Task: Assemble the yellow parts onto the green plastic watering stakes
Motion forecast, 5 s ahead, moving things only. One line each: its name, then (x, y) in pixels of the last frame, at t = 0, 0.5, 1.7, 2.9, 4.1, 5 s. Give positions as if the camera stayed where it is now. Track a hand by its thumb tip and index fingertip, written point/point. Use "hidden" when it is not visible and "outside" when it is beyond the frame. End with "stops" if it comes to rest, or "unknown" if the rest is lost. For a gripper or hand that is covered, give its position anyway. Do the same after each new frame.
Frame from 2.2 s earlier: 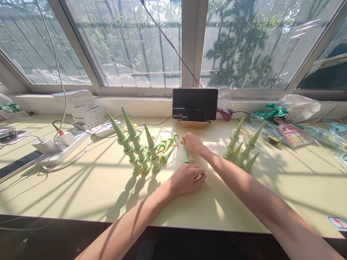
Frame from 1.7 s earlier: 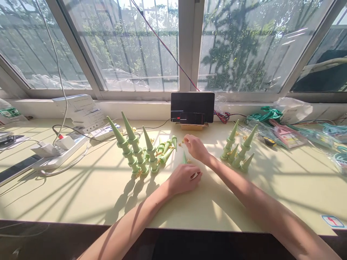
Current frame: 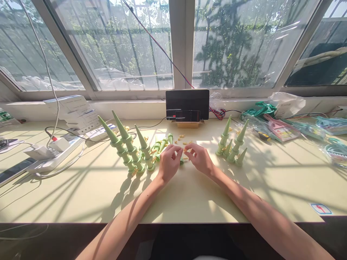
green plastic watering stake: (182, 160) (182, 160) (182, 160) (180, 155) (181, 155) (179, 153)
small yellow plastic part: (183, 149) (182, 149) (182, 149) (189, 145) stops
left hand: (182, 149)/(183, 153) (181, 149)/(181, 155) (181, 149)/(180, 156) (184, 155)/(179, 152) (185, 158)/(181, 158) (181, 155)/(179, 156)
right hand: (186, 152)/(184, 151) (184, 153)/(183, 152) (184, 151)/(181, 153) (192, 147)/(189, 148) (191, 148)/(189, 149) (192, 146)/(190, 147)

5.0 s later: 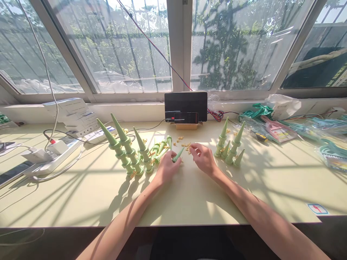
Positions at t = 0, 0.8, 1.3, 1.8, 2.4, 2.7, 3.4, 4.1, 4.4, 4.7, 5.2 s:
green plastic watering stake: (178, 155) hidden hidden hidden (178, 147) stops
small yellow plastic part: (188, 147) (188, 148) (187, 148) (184, 152) stops
right hand: (191, 148)/(189, 149) (190, 149)/(189, 150) (189, 150)/(188, 151) (186, 153)/(185, 153) (185, 154)/(184, 154) (184, 154)/(184, 154) (185, 153)/(185, 155) (186, 152)/(187, 158) (186, 152)/(187, 158) (185, 154)/(185, 154) (186, 153)/(186, 157)

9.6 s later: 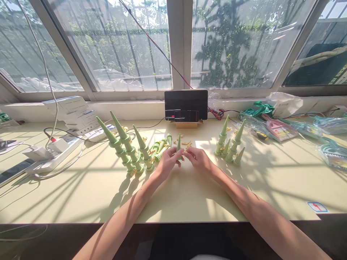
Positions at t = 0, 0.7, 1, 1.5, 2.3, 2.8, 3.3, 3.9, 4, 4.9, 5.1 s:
green plastic watering stake: (179, 145) (178, 145) (178, 145) (179, 146) (179, 147) (179, 146) (179, 147) (179, 147) (179, 147) (184, 150) (185, 153)
small yellow plastic part: (183, 152) (183, 152) (184, 153) (183, 152) (184, 153) (184, 153) (184, 153) (184, 153) (184, 153) (187, 157) (188, 160)
left hand: (185, 150)/(185, 154) (185, 151)/(185, 155) (185, 150)/(185, 155) (186, 152)/(185, 154) (186, 153)/(185, 155) (185, 153)/(185, 155) (185, 153)/(185, 155) (185, 153)/(185, 155) (185, 153)/(185, 155) (188, 151)/(189, 157) (188, 151)/(192, 160)
right hand: (185, 153)/(188, 160) (184, 153)/(188, 160) (184, 154)/(186, 158) (185, 154)/(190, 161) (186, 153)/(189, 162) (186, 153)/(190, 161) (185, 154)/(189, 162) (186, 153)/(188, 162) (185, 153)/(188, 162) (189, 145)/(188, 149) (187, 146)/(188, 150)

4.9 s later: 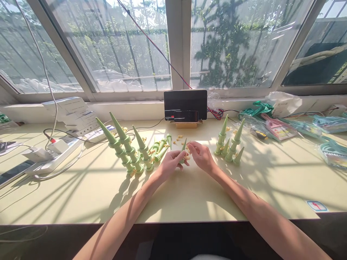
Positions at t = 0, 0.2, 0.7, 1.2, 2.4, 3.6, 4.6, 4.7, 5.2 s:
green plastic watering stake: (183, 150) (185, 153) (186, 156) (189, 156) (190, 158) (165, 160) stops
left hand: (187, 151)/(189, 157) (188, 151)/(192, 160) (186, 150)/(189, 158) (190, 157)/(189, 157) (187, 158)/(188, 162) (194, 179)/(189, 184) (196, 179)/(188, 184) (196, 178)/(188, 183) (196, 174)/(188, 182)
right hand: (189, 145)/(187, 149) (187, 146)/(188, 150) (188, 145)/(193, 152) (189, 145)/(193, 151) (188, 148)/(193, 153) (163, 154)/(170, 158) (182, 146)/(185, 154) (186, 145)/(188, 151) (189, 149)/(189, 150)

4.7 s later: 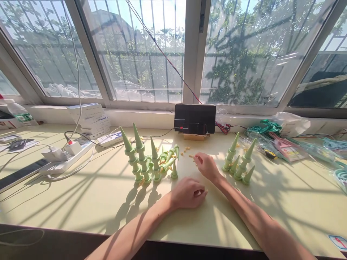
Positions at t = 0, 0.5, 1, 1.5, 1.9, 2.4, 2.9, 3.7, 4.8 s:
pair of green plastic watering stakes: (137, 137) (137, 137) (137, 137) (137, 137) (137, 138) (135, 142) (130, 123) (170, 168) (169, 175)
left hand: (204, 193)/(196, 198) (204, 189)/(196, 197) (171, 165)/(175, 165) (148, 158)/(133, 143) (150, 154)/(143, 151) (149, 157)/(141, 154) (149, 155)/(138, 149) (128, 167)/(113, 155) (169, 186)/(164, 195)
right hand: (195, 157)/(195, 163) (197, 161)/(196, 162) (186, 145)/(184, 147) (131, 142)/(137, 135) (130, 143)/(133, 136) (127, 141)/(135, 142) (118, 117)/(127, 119) (162, 166)/(169, 169) (171, 175)/(167, 168)

